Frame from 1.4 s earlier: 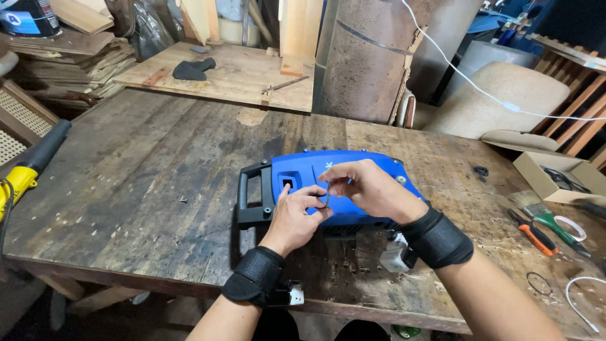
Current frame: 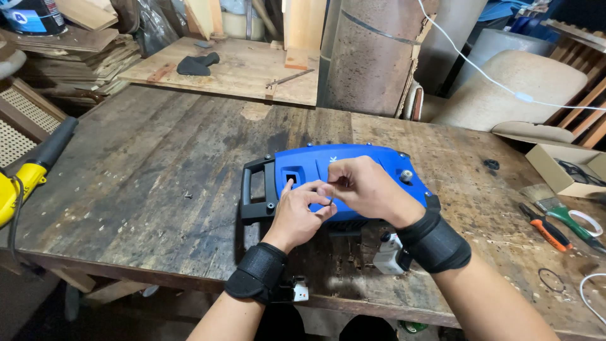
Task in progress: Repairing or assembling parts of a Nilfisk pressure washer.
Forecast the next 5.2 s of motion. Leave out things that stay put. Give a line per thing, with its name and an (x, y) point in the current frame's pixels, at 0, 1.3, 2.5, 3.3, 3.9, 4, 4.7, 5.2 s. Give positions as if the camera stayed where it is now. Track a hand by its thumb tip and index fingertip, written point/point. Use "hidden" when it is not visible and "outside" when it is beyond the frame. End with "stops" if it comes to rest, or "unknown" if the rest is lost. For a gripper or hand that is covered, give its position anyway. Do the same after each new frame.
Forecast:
right hand: (323, 190)/(336, 189) (327, 190)/(341, 192) (346, 193)/(328, 183) (338, 196)/(329, 187) (321, 182)/(335, 191) (320, 179)/(328, 184) (333, 188)/(344, 188) (336, 195)/(330, 188)

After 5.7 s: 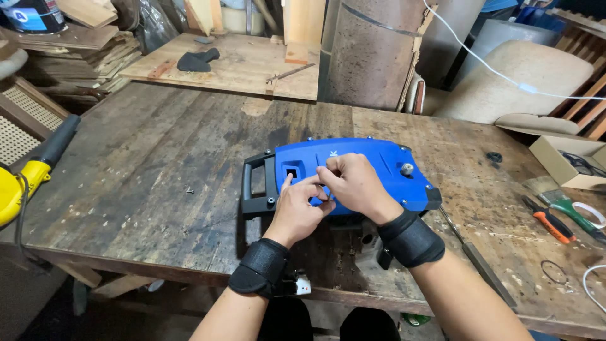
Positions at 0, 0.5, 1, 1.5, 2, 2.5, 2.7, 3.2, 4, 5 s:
right hand: (319, 170)/(335, 181) (329, 185)/(323, 173) (326, 181)/(341, 183) (340, 191)/(331, 180) (339, 189)/(327, 180) (353, 193)/(327, 184) (352, 192)/(331, 185) (324, 172)/(330, 179) (326, 182)/(342, 191) (324, 188)/(337, 185)

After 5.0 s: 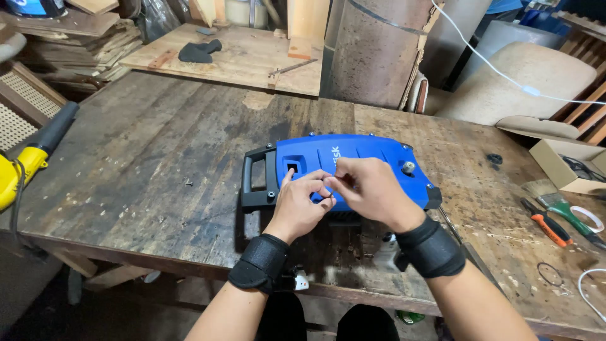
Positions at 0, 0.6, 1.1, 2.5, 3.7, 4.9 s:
left hand: (333, 201)/(326, 202) (333, 201)/(325, 202) (332, 202)/(327, 202) (330, 208)/(323, 190) (329, 217)/(318, 166) (338, 219)/(319, 171)
right hand: (327, 183)/(340, 181) (339, 184)/(326, 171) (347, 187)/(319, 172) (332, 184)/(346, 180) (324, 180)/(348, 184) (334, 180)/(351, 190)

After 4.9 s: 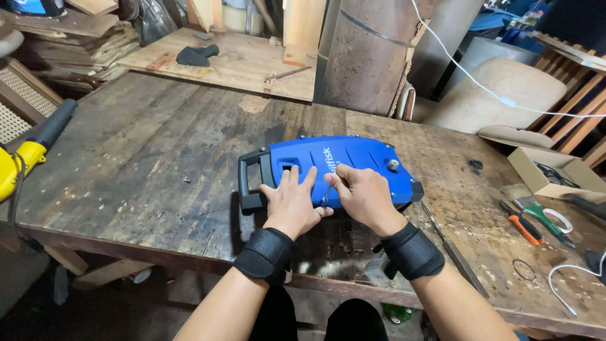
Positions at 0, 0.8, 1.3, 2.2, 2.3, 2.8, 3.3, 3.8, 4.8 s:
thin dark hex key: (329, 189) (372, 208) (411, 234) (425, 252) (427, 255) (421, 244) (410, 229) (395, 234) (392, 234)
small metal screw: (187, 180) (187, 180) (187, 180) hidden hidden hidden (292, 205) (295, 214) (298, 215)
small metal screw: (324, 200) (350, 206) stops
left hand: (331, 214)/(313, 168) (275, 239)/(259, 202) (272, 229)/(260, 208) (166, 173)/(165, 174) (167, 173)/(165, 174) (194, 176)/(187, 174) (286, 211)/(283, 204) (289, 219)/(289, 213) (290, 221)/(290, 214)
right hand: (328, 176)/(344, 186) (387, 196)/(379, 191) (429, 224)/(414, 220) (442, 244)/(432, 243) (444, 246)/(434, 245) (436, 235)/(428, 233) (425, 223)/(419, 222) (408, 226)/(404, 225) (403, 225)/(398, 225)

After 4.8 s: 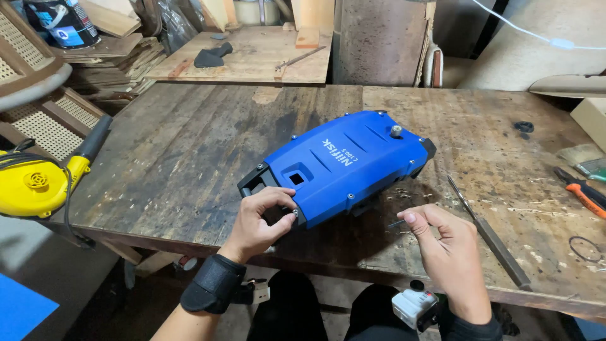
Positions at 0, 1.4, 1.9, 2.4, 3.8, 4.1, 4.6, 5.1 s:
thin dark hex key: (397, 224) (305, 206) (304, 208) (304, 208) (300, 206) stops
left hand: (291, 218)/(291, 210) (298, 212)/(302, 208) (303, 222)/(302, 215) stops
right hand: (407, 213)/(405, 213) (311, 193)/(313, 193) (307, 194)/(309, 194) (306, 195)/(309, 195) (298, 203)/(294, 193) (297, 193)/(292, 185) (300, 193)/(314, 196) (304, 202)/(293, 199)

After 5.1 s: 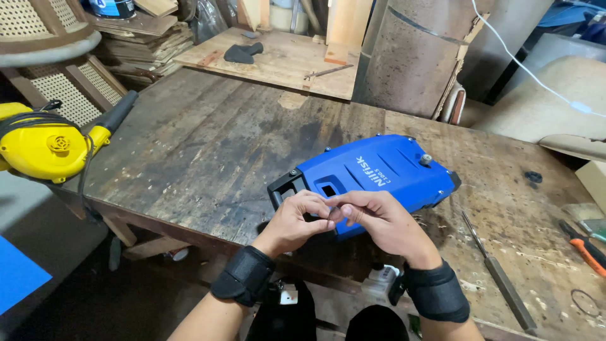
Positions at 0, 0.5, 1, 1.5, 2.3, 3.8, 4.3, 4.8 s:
right hand: (340, 210)/(327, 206) (328, 196)/(326, 193) (333, 207)/(342, 214) (339, 211)/(328, 203) (344, 209)/(335, 200) (330, 189)/(327, 185) (332, 207)/(335, 202) (337, 215)/(329, 208)

